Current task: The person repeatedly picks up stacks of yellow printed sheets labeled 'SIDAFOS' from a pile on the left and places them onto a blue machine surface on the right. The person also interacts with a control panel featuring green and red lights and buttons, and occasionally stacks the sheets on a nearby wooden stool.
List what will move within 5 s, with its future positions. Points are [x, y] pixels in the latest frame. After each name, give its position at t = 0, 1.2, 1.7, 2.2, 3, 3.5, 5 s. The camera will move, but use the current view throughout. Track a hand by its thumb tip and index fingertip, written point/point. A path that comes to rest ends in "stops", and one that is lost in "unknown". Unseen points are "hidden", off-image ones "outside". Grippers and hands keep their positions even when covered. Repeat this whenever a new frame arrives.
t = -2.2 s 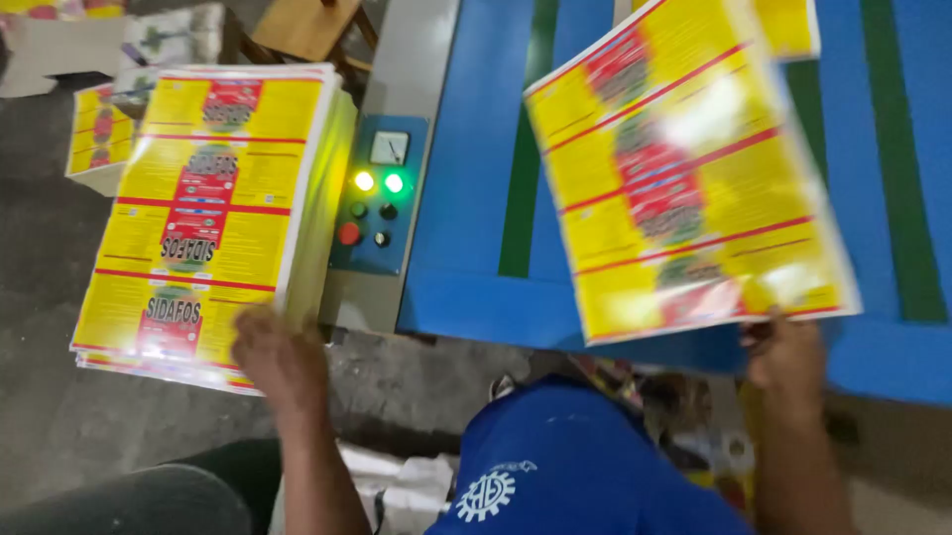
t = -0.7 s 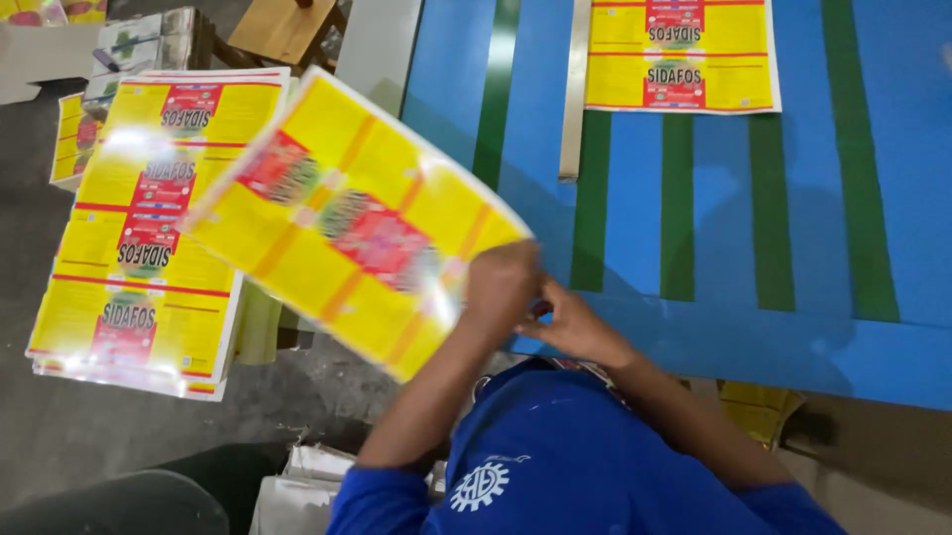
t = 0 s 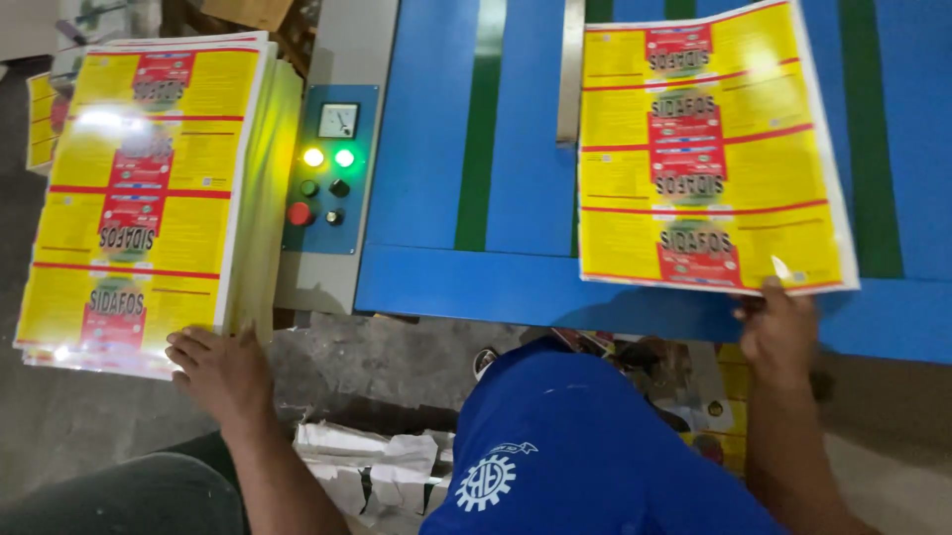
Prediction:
yellow SIDAFOS printed sheet: [696, 149] [620, 61] [620, 61] hidden hidden hidden hidden
yellow SIDAFOS printed sheet: [137, 196] [337, 180] [612, 148] [691, 127] outside outside hidden
yellow SIDAFOS printed sheet: hidden [145, 201] [145, 201] [157, 179] [202, 187] [477, 179] outside
yellow SIDAFOS printed sheet: hidden hidden hidden hidden hidden [169, 196] [303, 199]
left hand: [245, 323]/[181, 329] [536, 235]/[520, 215] [296, 261]/[295, 261] [225, 311]/[215, 315] [267, 291]/[261, 295] [579, 238]/[567, 201] [444, 240]/[444, 244]
right hand: [768, 276]/[769, 264] [542, 278]/[537, 230] [717, 263]/[713, 253] [756, 249]/[753, 239] [662, 236]/[664, 221] [606, 265]/[598, 259] [552, 274]/[550, 239]

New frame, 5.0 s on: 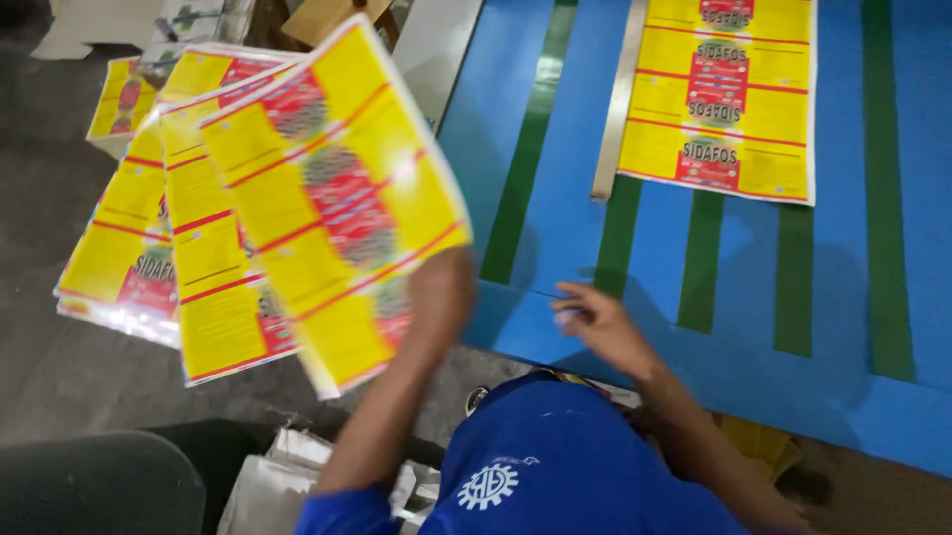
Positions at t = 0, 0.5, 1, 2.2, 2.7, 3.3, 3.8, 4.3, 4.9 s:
yellow SIDAFOS printed sheet: [342, 205] [579, 222] [713, 237] [736, 104] [726, 35] [726, 39] hidden hidden hidden
yellow SIDAFOS printed sheet: [220, 245] [220, 245] [305, 173] [344, 148] [275, 156] [612, 92] [743, 119] [728, 55] [746, 40]
yellow SIDAFOS printed sheet: hidden hidden hidden [355, 153] [355, 153] [355, 153] [335, 123] [306, 123] [389, 128]
left hand: [462, 266]/[461, 270] [452, 273]/[435, 247] [337, 306]/[338, 292] [311, 299]/[305, 302] [279, 352]/[272, 344] [587, 250]/[592, 224] [418, 277]/[392, 236] [377, 248]/[356, 236] [479, 220]/[484, 219]
right hand: [559, 316]/[562, 283] [689, 314]/[685, 311] [773, 370]/[774, 360] [771, 192]/[777, 178] [752, 137]/[771, 146] [649, 228]/[646, 220] [783, 232]/[784, 221] [773, 149]/[767, 148] [571, 231]/[559, 212]

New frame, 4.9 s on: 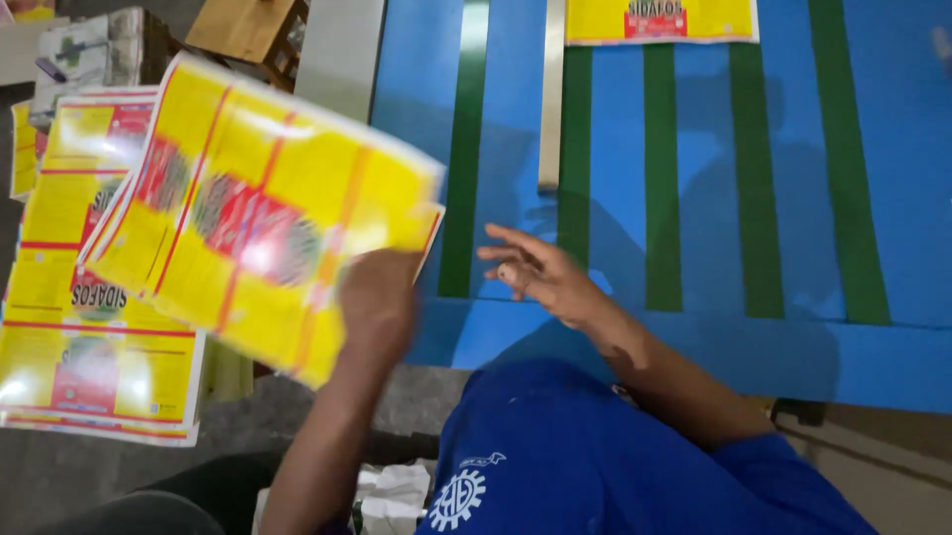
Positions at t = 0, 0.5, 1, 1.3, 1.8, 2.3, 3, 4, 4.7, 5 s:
yellow SIDAFOS printed sheet: [260, 230] [632, 144] [660, 93] [662, 17] [652, 21] hidden hidden hidden hidden hidden
yellow SIDAFOS printed sheet: hidden [257, 251] [267, 242] [276, 269] [322, 293] [296, 351] [617, 142] outside outside outside
small black control knob: hidden hidden hidden hidden hidden hidden [285, 288] [310, 277] stops
left hand: [410, 269]/[417, 263] [428, 345]/[397, 288] [426, 350]/[370, 320] [416, 361]/[387, 342] [443, 334]/[437, 316] [411, 403]/[407, 387] [351, 277]/[349, 271] [324, 295]/[298, 283] [321, 302]/[297, 292] [320, 303]/[295, 293]
right hand: [510, 261]/[497, 236] [743, 250]/[752, 229] [733, 190]/[733, 178] [727, 99]/[725, 93] [503, 290]/[503, 278] [436, 265]/[461, 263] [703, 221]/[705, 201] [670, 42]/[678, 36] [649, 29]/[646, 24] [647, 27]/[643, 26]

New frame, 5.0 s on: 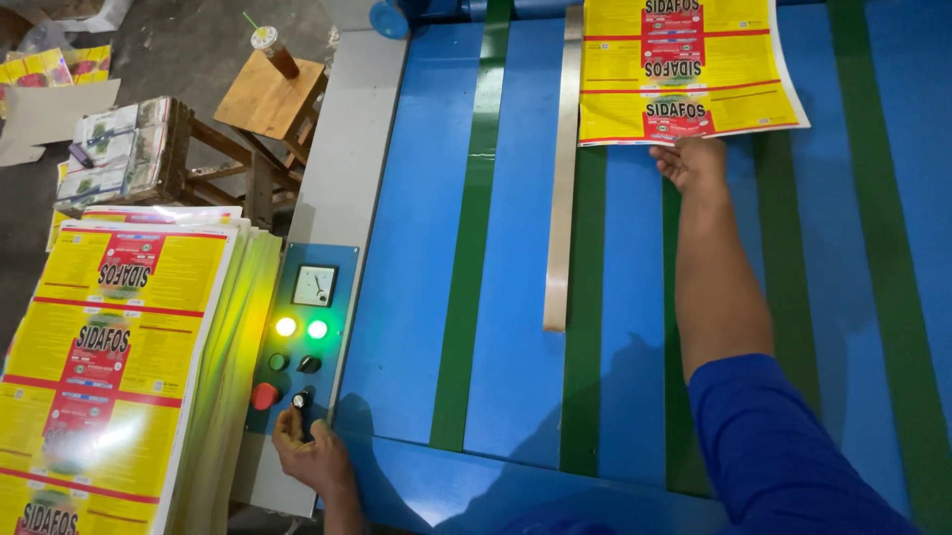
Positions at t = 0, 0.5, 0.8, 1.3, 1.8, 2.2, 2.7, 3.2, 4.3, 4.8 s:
yellow SIDAFOS printed sheet: [678, 39] [655, 49] [655, 49] hidden hidden hidden hidden hidden hidden hidden
stack of yellow SIDAFOS sheets: [97, 383] [97, 383] [97, 383] [97, 383] [215, 308] [188, 318] [127, 371] [111, 382] [111, 399] outside
small black control knob: [300, 400] [303, 387] [304, 353] [243, 385] [243, 385] [243, 385] [243, 385] [243, 385] [243, 385] hidden
left hand: [311, 423]/[286, 411] [323, 399]/[293, 394] [318, 360]/[285, 360] outside [126, 230]/[131, 235] [156, 225]/[167, 216] [86, 222]/[114, 207] [112, 235]/[93, 205] [63, 273]/[76, 262] outside
right hand: [677, 130]/[672, 126] [664, 155]/[664, 170] [520, 230]/[520, 216] [293, 205]/[298, 201] [272, 177]/[305, 182] [213, 165]/[247, 159] [219, 236]/[236, 211] [189, 247]/[201, 215] [221, 294]/[239, 277] unknown

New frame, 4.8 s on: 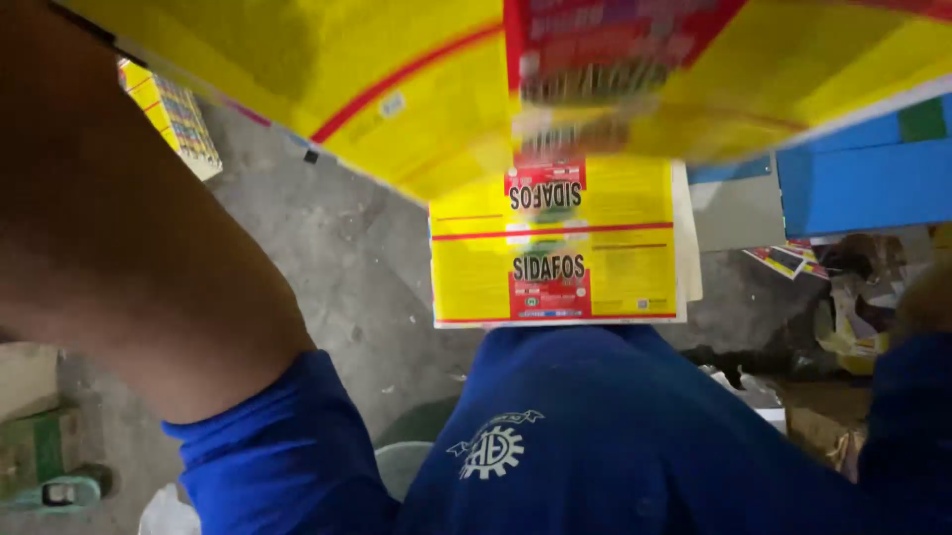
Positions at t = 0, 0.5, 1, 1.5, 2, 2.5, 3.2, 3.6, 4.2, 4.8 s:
stack of yellow SIDAFOS sheets: [573, 74] [667, 90] [659, 77] [681, 10] [685, 54] [710, 62] [666, 123] [623, 144] [646, 130] [590, 159]
left hand: [220, 41]/[166, 19] outside [456, 23]/outside [508, 34]/outside outside [468, 26]/outside [467, 78]/outside [468, 156]/[430, 83] [484, 108]/[458, 71] [494, 144]/[488, 133]

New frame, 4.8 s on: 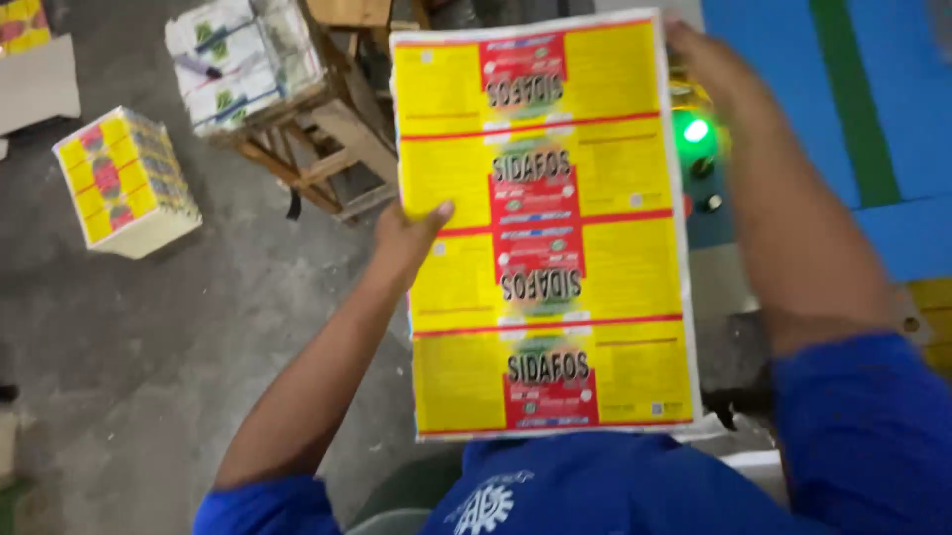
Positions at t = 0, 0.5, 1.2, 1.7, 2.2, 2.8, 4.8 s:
stack of yellow SIDAFOS sheets: [540, 226] [553, 241] [548, 231] [547, 237] [511, 251] [515, 228] [529, 211]
left hand: [451, 208]/[447, 196] [460, 214]/[449, 197] [457, 217]/[443, 201] [436, 57]/[420, 56] [426, 97]/[361, 44] [546, 407]/[543, 360] [604, 392]/[598, 346]
right hand: [670, 35]/[651, 62] [629, 34]/[640, 17] [658, 31]/[661, 31] [648, 23]/[658, 47] [599, 49]/[615, 43] [763, 117]/[754, 103] unknown

